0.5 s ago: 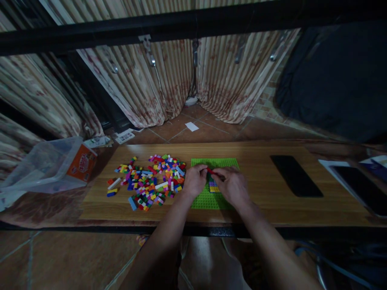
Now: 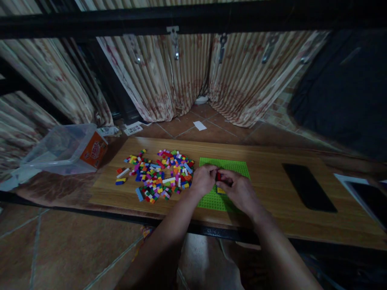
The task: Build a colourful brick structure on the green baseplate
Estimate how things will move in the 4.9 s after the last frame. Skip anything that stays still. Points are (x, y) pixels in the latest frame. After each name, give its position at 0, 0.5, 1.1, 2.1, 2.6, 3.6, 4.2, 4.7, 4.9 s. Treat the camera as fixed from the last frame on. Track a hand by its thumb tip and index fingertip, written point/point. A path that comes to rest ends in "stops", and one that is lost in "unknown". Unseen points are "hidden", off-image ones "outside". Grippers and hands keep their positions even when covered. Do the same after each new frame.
left hand: (214, 171)/(222, 172) (213, 172)/(221, 175) (213, 175)/(220, 174) (188, 170)/(189, 168) (189, 166)/(190, 167) (211, 166)/(214, 170) (215, 173)/(223, 168) (214, 179)/(223, 170) (216, 179)/(222, 170)
right hand: (218, 182)/(216, 173) (219, 182)/(218, 171) (218, 182)/(217, 172) (221, 178)/(219, 174) (221, 178)/(219, 173) (234, 169)/(230, 168) (230, 171)/(224, 171) stops

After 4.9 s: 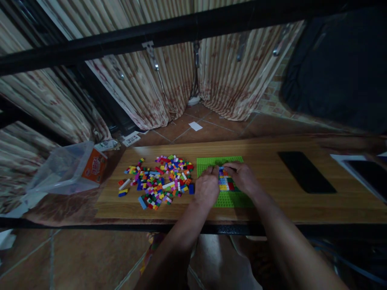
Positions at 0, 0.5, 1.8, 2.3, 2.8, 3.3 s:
dark blue brick: (192, 188) (192, 188) (194, 186) (220, 173) stops
left hand: (213, 178)/(218, 168) (190, 172)/(195, 170) (183, 171)/(187, 172) (209, 176)/(212, 170) (212, 177)/(215, 170) (212, 181)/(221, 172)
right hand: (225, 167)/(219, 169) (230, 166)/(227, 162) (195, 190)/(191, 182) (220, 177)/(216, 171) (223, 174)/(218, 171) (222, 174)/(218, 172)

